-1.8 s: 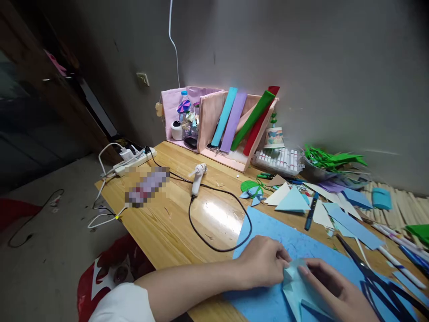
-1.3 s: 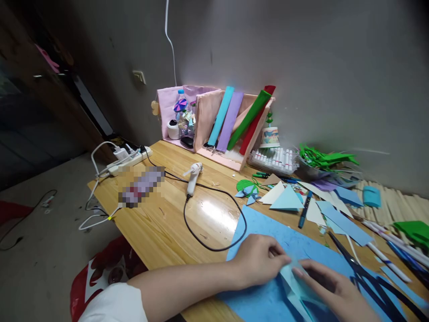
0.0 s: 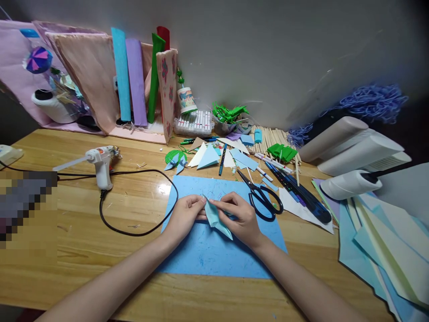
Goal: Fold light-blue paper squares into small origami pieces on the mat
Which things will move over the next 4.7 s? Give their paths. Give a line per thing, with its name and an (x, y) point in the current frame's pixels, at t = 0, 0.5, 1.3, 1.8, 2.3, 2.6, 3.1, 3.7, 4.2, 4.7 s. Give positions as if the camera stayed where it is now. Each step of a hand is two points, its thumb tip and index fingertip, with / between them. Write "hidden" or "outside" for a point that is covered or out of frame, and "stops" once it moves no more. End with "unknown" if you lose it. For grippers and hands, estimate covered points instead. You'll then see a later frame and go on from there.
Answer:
light-blue folded origami paper: (217, 218) (215, 222) (213, 224) (222, 216) (223, 212) (228, 212) (225, 209) (216, 228) (212, 221) (218, 216)
left hand: (213, 198)/(212, 207) (212, 199)/(210, 207) (212, 197)/(208, 209) (219, 208)/(215, 216) (215, 210)/(211, 203) (218, 212)/(217, 208) (216, 206)/(209, 200) (214, 212)/(222, 197) (210, 204)/(214, 193) (214, 201)/(214, 204)
right hand: (220, 209)/(210, 199) (218, 212)/(207, 204) (216, 217)/(207, 209) (224, 200)/(221, 201) (221, 200)/(220, 198) (221, 201)/(222, 198) (224, 199)/(221, 199) (218, 212)/(219, 213) (220, 203)/(218, 207) (221, 204)/(219, 204)

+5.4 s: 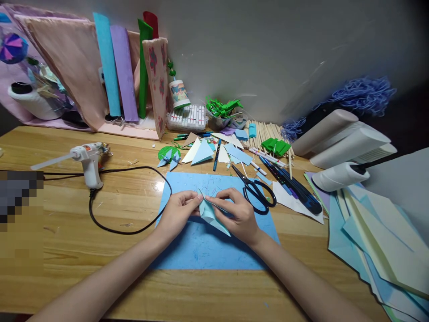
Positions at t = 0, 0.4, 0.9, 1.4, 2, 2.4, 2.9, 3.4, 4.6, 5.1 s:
light-blue folded origami paper: (211, 216) (208, 218) (204, 225) (203, 223) (203, 224) (205, 209) (209, 221) (209, 223) (211, 225) (212, 225)
left hand: (210, 195)/(206, 206) (207, 196)/(203, 207) (209, 199)/(204, 208) (206, 194)/(207, 203) (207, 195)/(210, 200) (202, 190)/(201, 193) (211, 206)/(206, 204) (213, 207)/(207, 206) (213, 206)/(210, 212) (214, 207)/(213, 210)
right hand: (216, 206)/(205, 197) (213, 211)/(203, 202) (208, 218)/(202, 209) (207, 220)/(200, 210) (208, 218)/(203, 217) (213, 199)/(212, 201) (210, 202)/(212, 202) (209, 201)/(210, 201) (211, 200)/(208, 204) (212, 199)/(213, 205)

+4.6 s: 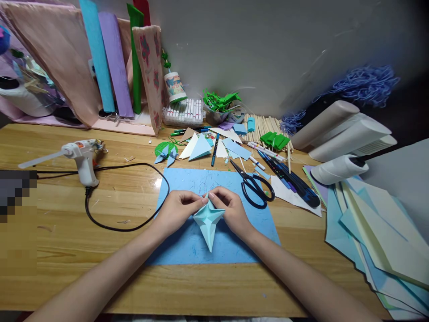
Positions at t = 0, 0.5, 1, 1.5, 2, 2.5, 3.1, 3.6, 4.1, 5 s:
light-blue folded origami paper: (208, 220) (210, 221) (209, 225) (212, 222) (214, 223) (210, 225) (213, 218) (218, 209) (210, 214) (209, 200)
left hand: (210, 202)/(208, 208) (211, 202)/(210, 206) (210, 203)/(207, 210) (213, 202)/(211, 212) (215, 207)/(204, 225) (211, 207)/(192, 219) (210, 204)/(205, 218) (212, 206)/(213, 197) (205, 204)/(206, 203) (204, 201)/(208, 198)
right hand: (209, 196)/(205, 199) (209, 195)/(210, 201) (208, 195)/(210, 200) (210, 192)/(210, 197) (212, 194)/(212, 200) (206, 200)/(208, 205) (210, 195)/(212, 200) (215, 188)/(218, 193) (213, 196)/(213, 200) (216, 202)/(213, 201)

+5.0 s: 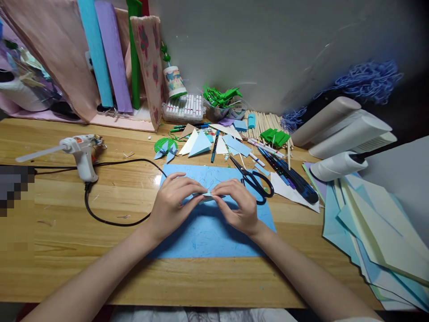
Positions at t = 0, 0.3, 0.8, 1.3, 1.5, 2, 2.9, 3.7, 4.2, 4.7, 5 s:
light-blue folded origami paper: (208, 195) (208, 198) (207, 198) (205, 196) (209, 194) (207, 195) (202, 199) (207, 193) (202, 190) (203, 197) (202, 202)
left hand: (204, 196)/(208, 194) (208, 197)/(207, 197) (205, 192)/(202, 195) (204, 187)/(205, 178) (210, 197)/(207, 184) (206, 194)/(204, 183) (203, 194)/(202, 193) (202, 189)/(200, 192) (201, 189)/(200, 185) (202, 190)/(203, 190) (203, 192)/(205, 192)
right hand: (215, 198)/(213, 196) (217, 197)/(215, 197) (221, 193)/(215, 187) (214, 190)/(216, 191) (216, 188)/(219, 190) (216, 189)/(216, 190) (211, 193)/(212, 195) (217, 186)/(214, 186) (209, 192)/(210, 191) (209, 193)/(209, 190) (210, 196)/(208, 192)

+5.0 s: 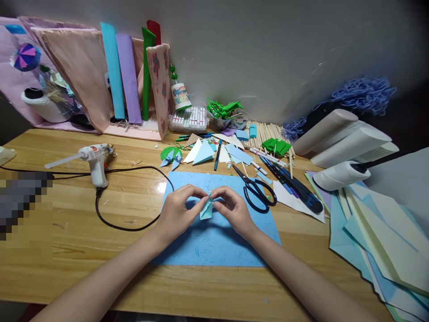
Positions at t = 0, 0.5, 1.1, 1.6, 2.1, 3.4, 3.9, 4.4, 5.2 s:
left hand: (207, 199)/(209, 199) (209, 198)/(205, 198) (210, 200)/(206, 195) (211, 200)/(208, 201) (210, 204)/(209, 204) (211, 205)/(209, 205) (206, 198)/(207, 200) (208, 195)/(205, 195) (208, 198)/(205, 190)
right hand: (214, 203)/(212, 199) (216, 198)/(209, 198) (212, 201)/(210, 197) (213, 200)/(210, 195) (215, 199)/(212, 200) (216, 206)/(213, 204) (220, 196)/(214, 194) (210, 199)/(213, 198) (212, 200)/(212, 199)

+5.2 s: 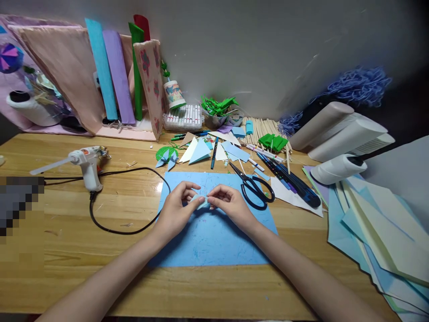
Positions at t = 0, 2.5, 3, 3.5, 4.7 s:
light-blue folded origami paper: (203, 202) hidden (203, 191) (203, 197) (206, 195)
left hand: (204, 197)/(201, 190) (231, 223)/(230, 207) (200, 194)/(201, 192) (204, 195)/(198, 192) (209, 195)/(208, 208)
right hand: (208, 199)/(209, 198) (210, 198)/(212, 196) (207, 201)/(209, 199) (208, 198)/(212, 194) (209, 209)/(202, 202)

